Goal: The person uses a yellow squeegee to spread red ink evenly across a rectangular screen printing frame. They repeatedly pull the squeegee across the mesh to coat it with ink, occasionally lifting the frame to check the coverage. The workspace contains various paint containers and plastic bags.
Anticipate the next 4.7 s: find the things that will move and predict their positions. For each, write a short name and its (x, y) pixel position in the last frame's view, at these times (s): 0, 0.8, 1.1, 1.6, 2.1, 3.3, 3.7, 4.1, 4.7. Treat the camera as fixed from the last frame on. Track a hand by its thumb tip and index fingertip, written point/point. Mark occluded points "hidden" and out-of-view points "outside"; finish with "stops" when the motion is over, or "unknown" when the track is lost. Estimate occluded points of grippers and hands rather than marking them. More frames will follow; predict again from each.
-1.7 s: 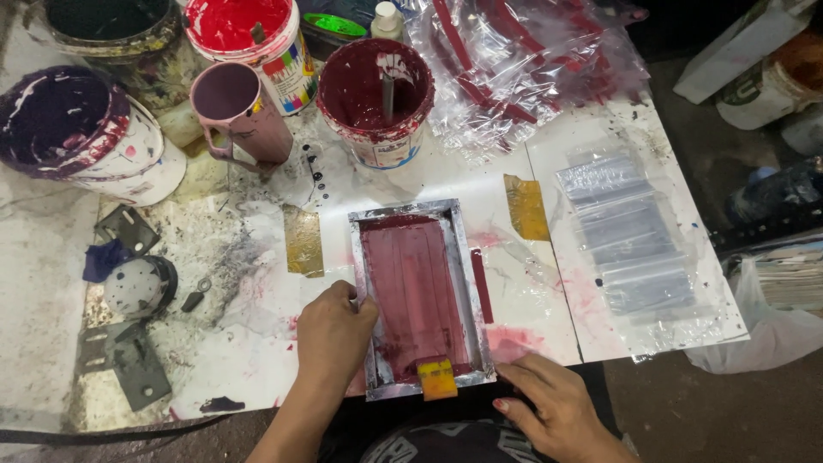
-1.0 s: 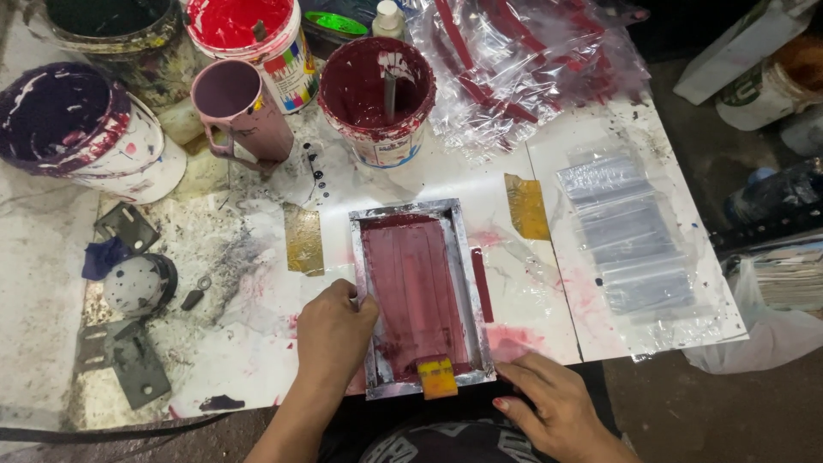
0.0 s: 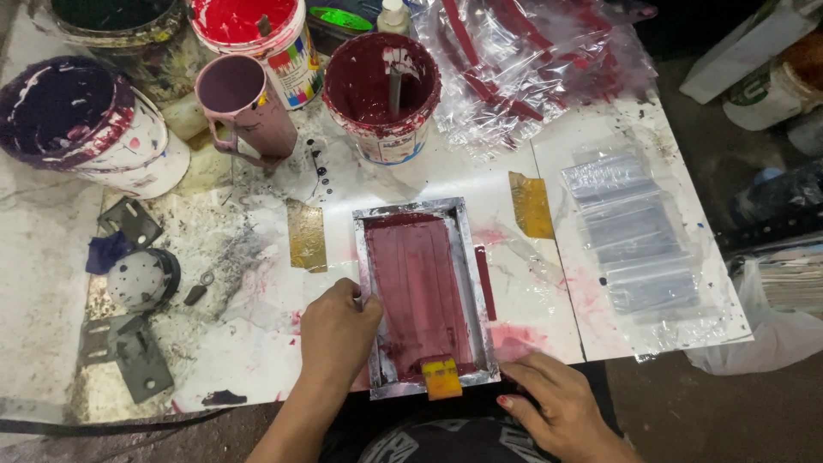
left hand: (368, 301)/(359, 313) (368, 302)/(361, 312) (369, 302)/(360, 312) (367, 303)/(359, 314) (367, 303)/(359, 313) (368, 304)/(357, 318) (368, 303)/(358, 317) (371, 301)/(359, 316) (406, 359)/(366, 297)
right hand: (500, 395)/(503, 365) (501, 394)/(505, 368) (498, 395)/(503, 367) (499, 395)/(503, 367) (499, 395)/(501, 367) (498, 395)/(502, 369) (498, 395)/(503, 369) (497, 394)/(501, 368) (437, 413)/(436, 374)

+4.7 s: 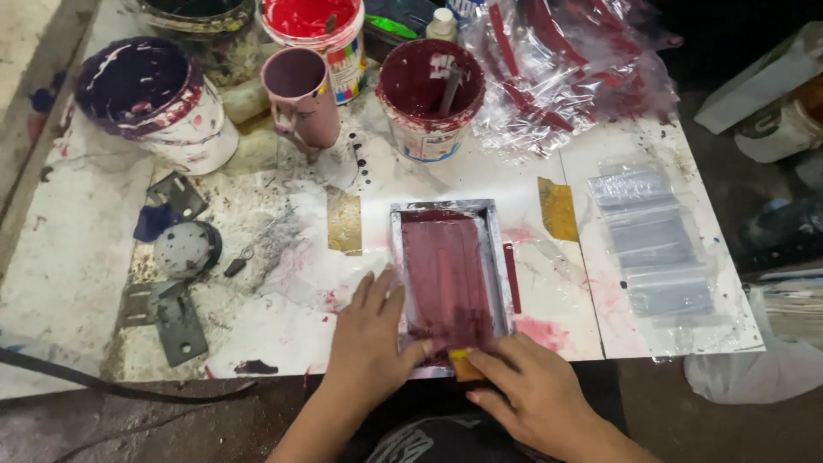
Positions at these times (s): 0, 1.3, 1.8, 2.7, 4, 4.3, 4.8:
yellow squeegee: (465, 363) (467, 273) (454, 232) (453, 231) (457, 317) (458, 253) (466, 353)
left hand: (438, 341)/(401, 281) (438, 380)/(406, 298) stops
right hand: (469, 390)/(470, 353) (467, 268)/(466, 272) (456, 230)/(459, 225) (461, 224)/(461, 217) (475, 331)/(459, 314) (456, 257)/(453, 248) (461, 353)/(479, 359)

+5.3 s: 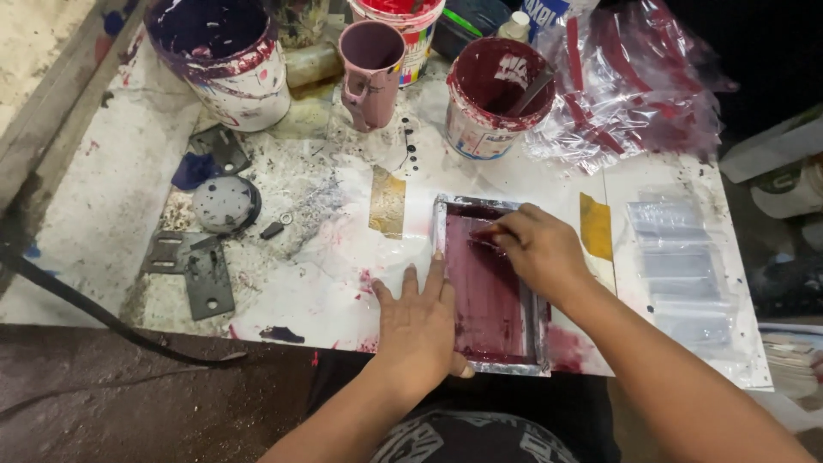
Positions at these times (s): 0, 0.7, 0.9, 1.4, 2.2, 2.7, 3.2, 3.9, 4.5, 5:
yellow squeegee: (487, 235) (493, 233) (485, 232) (483, 343) (485, 236) (485, 238) (487, 251) (490, 234) (484, 353) (478, 226)
right hand: (500, 236)/(492, 227) (506, 229)/(497, 224) (496, 232)/(491, 227) (489, 350)/(487, 341) (493, 238)/(490, 229) (496, 239)/(491, 233) (486, 260)/(490, 253) (503, 236)/(494, 229) (496, 363)/(488, 356) (481, 227)/(481, 221)

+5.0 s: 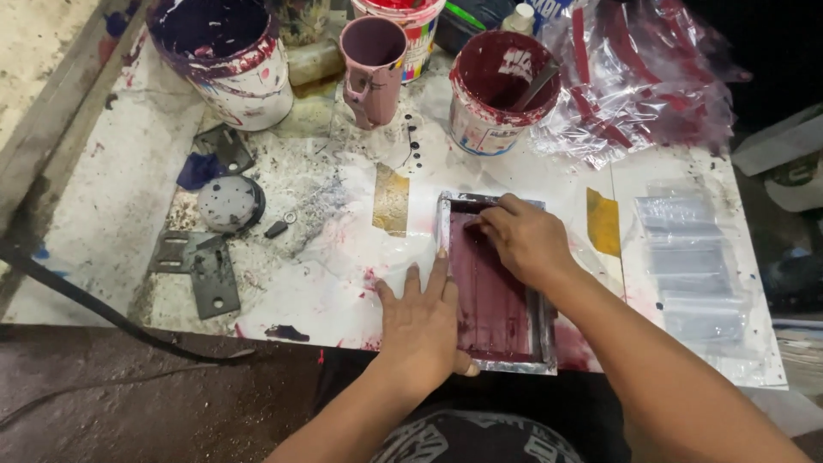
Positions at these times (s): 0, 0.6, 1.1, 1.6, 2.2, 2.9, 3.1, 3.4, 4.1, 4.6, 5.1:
yellow squeegee: (482, 224) (501, 288) (491, 276) (489, 352) (506, 344) (503, 297) (490, 353) (492, 237) (492, 332) (489, 222) (507, 209)
right hand: (485, 224)/(484, 218) (511, 279)/(507, 274) (502, 289)/(490, 271) (499, 364)/(496, 356) (508, 352)/(504, 339) (519, 312)/(500, 288) (501, 361)/(498, 350) (500, 239)/(497, 230) (495, 328)/(495, 340) (499, 222)/(492, 216) (522, 205)/(514, 202)

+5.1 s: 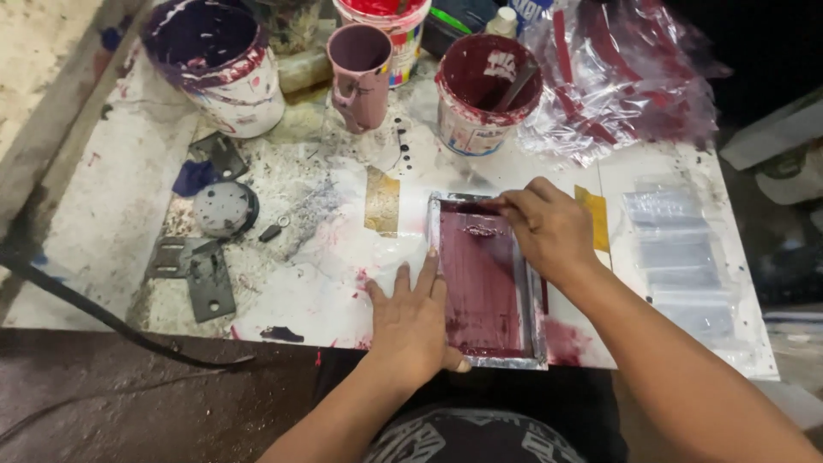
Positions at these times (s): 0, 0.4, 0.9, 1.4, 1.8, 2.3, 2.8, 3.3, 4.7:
metal screen printing frame with red ink: (485, 279) (485, 278) (484, 279) (484, 279) (483, 280) (482, 279) (483, 281) (482, 282) (467, 271)
yellow squeegee: (495, 207) (476, 257) (482, 326) (477, 229) (473, 230) (477, 353) (490, 353) (515, 329) (515, 329)
left hand: (470, 372)/(438, 281) (463, 369)/(438, 282) (467, 371)/(439, 282) (468, 372)/(438, 280) (467, 371)/(438, 280) (466, 369)/(436, 277) (455, 331)/(436, 275) (440, 289)/(419, 272) (416, 270)/(405, 274)
right hand: (508, 202)/(500, 199) (477, 253)/(479, 250) (480, 314)/(480, 328) (491, 224)/(486, 220) (486, 229)/(479, 222) (485, 359)/(482, 352) (485, 383)/(489, 345) (607, 322)/(611, 297) (594, 319)/(595, 304)

